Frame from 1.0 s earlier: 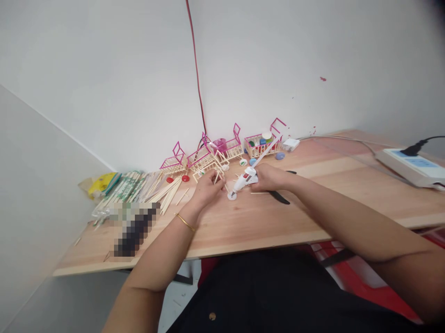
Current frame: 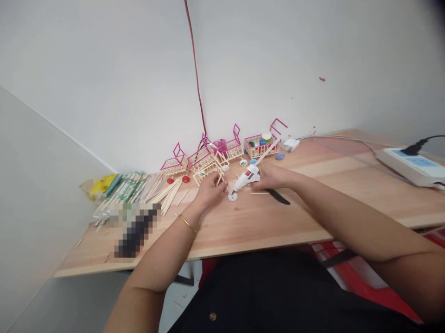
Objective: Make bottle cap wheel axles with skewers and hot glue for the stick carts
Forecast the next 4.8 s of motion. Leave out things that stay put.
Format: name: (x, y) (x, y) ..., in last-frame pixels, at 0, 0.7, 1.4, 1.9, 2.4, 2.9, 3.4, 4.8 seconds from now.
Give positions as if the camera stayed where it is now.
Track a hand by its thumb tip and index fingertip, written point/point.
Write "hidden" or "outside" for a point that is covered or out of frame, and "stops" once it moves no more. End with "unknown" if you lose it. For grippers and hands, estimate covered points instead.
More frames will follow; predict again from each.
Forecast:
white hot glue gun: (248, 177) (246, 176) (243, 171) (246, 166) (242, 174) (241, 177) (241, 177) (245, 167)
left hand: (228, 182)/(226, 184) (227, 183)/(226, 184) (228, 183)/(226, 186) (232, 185)/(229, 187) (231, 186)/(230, 188) (232, 186)/(230, 190) (233, 187)/(230, 191) (234, 187)/(234, 189)
right hand: (255, 185)/(254, 183) (253, 184)/(252, 183) (236, 187)/(239, 183) (239, 180)/(244, 178) (235, 192)/(237, 187) (232, 192)/(233, 188) (232, 193)/(234, 188) (236, 181)/(238, 178)

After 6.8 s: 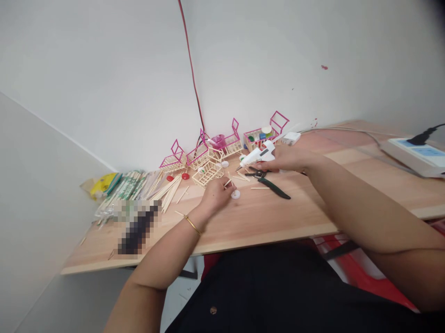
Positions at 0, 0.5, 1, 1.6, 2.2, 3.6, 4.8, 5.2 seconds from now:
white hot glue gun: hidden hidden (249, 176) (250, 176) (250, 176) (253, 166) (256, 161) (256, 161)

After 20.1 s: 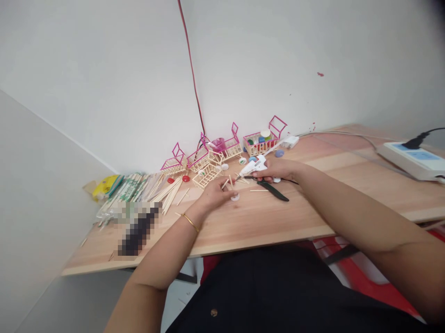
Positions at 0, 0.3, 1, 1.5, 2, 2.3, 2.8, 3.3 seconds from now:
left hand: (238, 193)/(235, 184) (236, 202)/(235, 189) (236, 185)/(235, 187) (236, 186)/(231, 193) (237, 188)/(232, 193) (237, 189)/(233, 194) (238, 190)/(234, 195) (238, 191)/(236, 196)

